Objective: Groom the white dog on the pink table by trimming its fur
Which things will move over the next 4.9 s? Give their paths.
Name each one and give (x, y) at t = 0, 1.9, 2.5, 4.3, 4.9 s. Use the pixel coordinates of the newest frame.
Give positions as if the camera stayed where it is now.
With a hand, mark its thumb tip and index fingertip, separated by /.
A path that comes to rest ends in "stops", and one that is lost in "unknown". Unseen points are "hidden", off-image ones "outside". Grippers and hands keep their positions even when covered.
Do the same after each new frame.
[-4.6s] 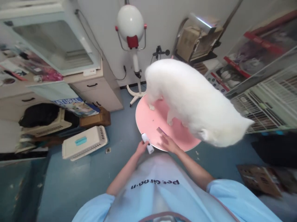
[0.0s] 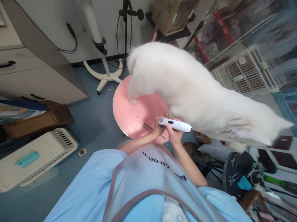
white electric clipper: (175, 125) (178, 126) (171, 125) (178, 133) (176, 123)
white dog: (197, 96) (193, 93) (192, 93) hidden (192, 92)
right hand: (167, 123)/(173, 120) (168, 126)/(175, 121) (164, 128)/(168, 120) (172, 134)/(176, 129) (169, 123)/(175, 119)

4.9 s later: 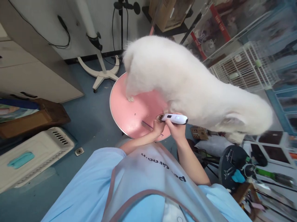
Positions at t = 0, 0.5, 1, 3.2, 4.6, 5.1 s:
white electric clipper: (174, 118) (169, 128) (141, 118) (120, 49) (118, 60) (123, 58)
white dog: (190, 88) (194, 95) (183, 91) (180, 87) stops
left hand: (167, 119)/(166, 117) (133, 103)/(139, 103) (131, 91)/(133, 89) (124, 73)/(122, 74) (125, 77)/(123, 72) (123, 74)/(121, 70)
right hand: (167, 119)/(173, 115) (164, 129)/(167, 123) (135, 120)/(141, 115) (110, 51)/(118, 50) (108, 59)/(119, 60) (114, 62)/(124, 56)

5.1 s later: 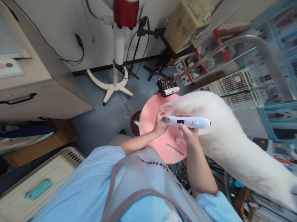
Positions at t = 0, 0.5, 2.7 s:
white electric clipper: (187, 122) (180, 123) (183, 121)
right hand: (179, 124)/(185, 117) (173, 129)/(176, 118) (177, 120)/(182, 116)

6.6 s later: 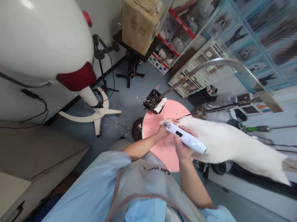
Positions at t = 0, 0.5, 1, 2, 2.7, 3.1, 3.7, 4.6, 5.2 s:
white electric clipper: (186, 138) (188, 138) (190, 138) (189, 137) (186, 139) (186, 142) (183, 144) (179, 148) (182, 188)
white dog: (230, 145) (232, 147) (232, 147) (234, 148) (233, 147) (233, 147) (233, 147) (224, 147) (218, 140)
left hand: (175, 123)/(176, 123) (181, 124)/(182, 126) (179, 124)/(181, 124) (178, 128)/(178, 123) (175, 129)/(174, 121) unknown

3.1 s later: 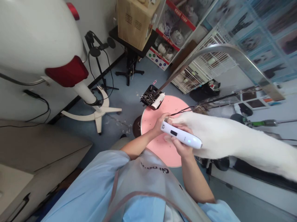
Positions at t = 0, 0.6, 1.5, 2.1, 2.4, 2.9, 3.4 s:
white electric clipper: (181, 135) (178, 138) (174, 141) (181, 182) (190, 204) (208, 207) (228, 183)
white dog: (233, 140) (233, 140) (224, 141) (218, 134) stops

